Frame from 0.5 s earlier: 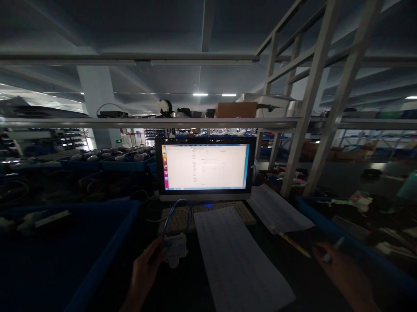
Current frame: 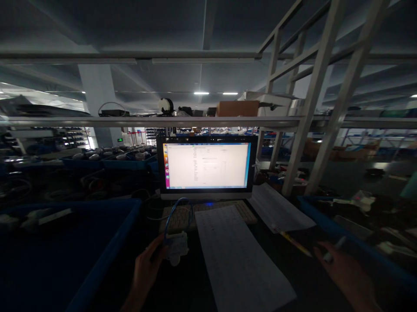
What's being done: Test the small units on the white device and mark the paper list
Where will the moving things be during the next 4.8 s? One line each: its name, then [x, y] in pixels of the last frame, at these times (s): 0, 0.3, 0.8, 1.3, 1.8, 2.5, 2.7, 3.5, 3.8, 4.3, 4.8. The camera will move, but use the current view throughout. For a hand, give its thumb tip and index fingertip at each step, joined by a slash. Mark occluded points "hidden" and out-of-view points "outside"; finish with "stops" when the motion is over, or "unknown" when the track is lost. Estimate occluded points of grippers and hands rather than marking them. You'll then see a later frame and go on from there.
white pen: hidden [336, 248] [339, 248] [300, 227] [280, 232] [267, 223] [281, 220] [276, 224] [275, 220] [277, 221] [272, 223]
blue cable with plug: [171, 213] [171, 213] [164, 211] [140, 212] stops
left hand: [166, 247]/[166, 238] [166, 247]/[166, 238] [164, 244]/[162, 238] [155, 242]/[150, 238] [156, 243]/[151, 238] stops

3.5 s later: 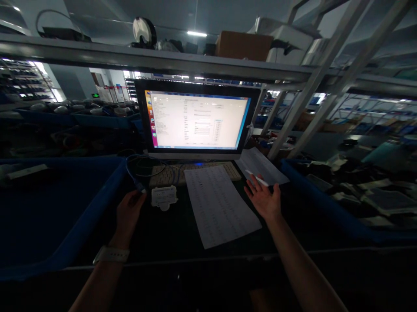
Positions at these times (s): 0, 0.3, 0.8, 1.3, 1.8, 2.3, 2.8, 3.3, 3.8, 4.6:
white pen: [258, 179] [258, 176] [259, 176] [254, 178] [261, 173] [254, 181] [261, 185] [258, 178] [256, 172] [236, 191]
right hand: [278, 182]/[259, 177] [279, 182]/[260, 176] [277, 182]/[259, 177] [276, 182]/[257, 176] [277, 182]/[259, 178] [276, 182]/[259, 176] [269, 183]/[259, 180] [273, 181]/[262, 179] [275, 181]/[259, 177] [241, 195]/[238, 187]

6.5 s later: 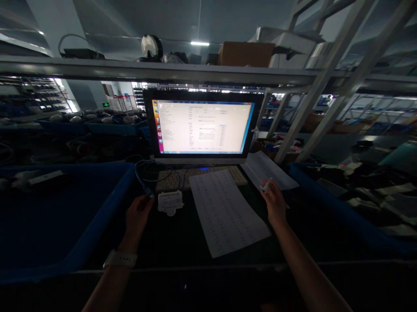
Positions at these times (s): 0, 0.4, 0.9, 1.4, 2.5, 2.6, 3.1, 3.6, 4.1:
white pen: [267, 185] [262, 194] [243, 207] [254, 209] [240, 195] [241, 195] [246, 194] [244, 195] [237, 195]
paper list sheet: [226, 211] [226, 211] [227, 218] [233, 244] [223, 236] stops
right hand: [261, 190]/[267, 180] [257, 192]/[254, 187] [236, 217]/[235, 200] [245, 210]/[239, 202] [231, 187]/[233, 196] [231, 187]/[233, 196] [240, 184]/[240, 196] [237, 185]/[233, 196] [226, 190]/[227, 200]

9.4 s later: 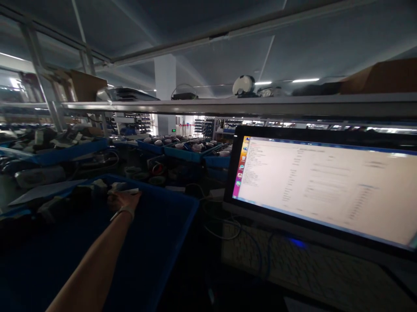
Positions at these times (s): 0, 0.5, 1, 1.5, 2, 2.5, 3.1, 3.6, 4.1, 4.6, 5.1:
small white labeled unit: [127, 194] [161, 239] outside outside [260, 309] [257, 306] [256, 308] [258, 307] [256, 304] [257, 307] [257, 308]

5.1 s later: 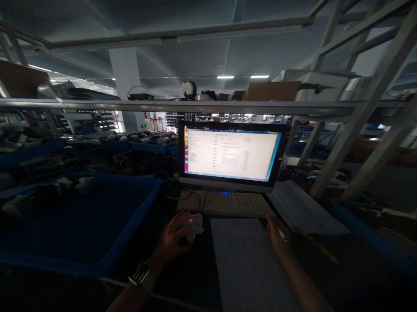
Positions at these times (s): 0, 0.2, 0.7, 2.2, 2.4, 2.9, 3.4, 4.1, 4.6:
white pen: [281, 233] [281, 233] [280, 232] [280, 231] [279, 230] [280, 231] [279, 230] [280, 232] [358, 245]
blue cable with plug: [199, 199] [199, 199] [199, 199] [199, 199] [199, 199] [199, 199] [160, 190] [182, 188] [182, 187]
left hand: [188, 237]/[192, 228] [188, 237]/[191, 229] [189, 237]/[192, 228] [188, 237]/[192, 225] [187, 235]/[189, 220] [169, 220]/[162, 222] [173, 217]/[168, 211] [185, 217]/[183, 211] [183, 220]/[180, 213]
right hand: [268, 214]/[270, 229] [267, 214]/[269, 228] [268, 214]/[270, 229] [268, 214]/[269, 228] [267, 214]/[269, 228] [269, 214]/[270, 228] [268, 214]/[269, 227] [271, 215]/[271, 229] [329, 234]/[334, 230]

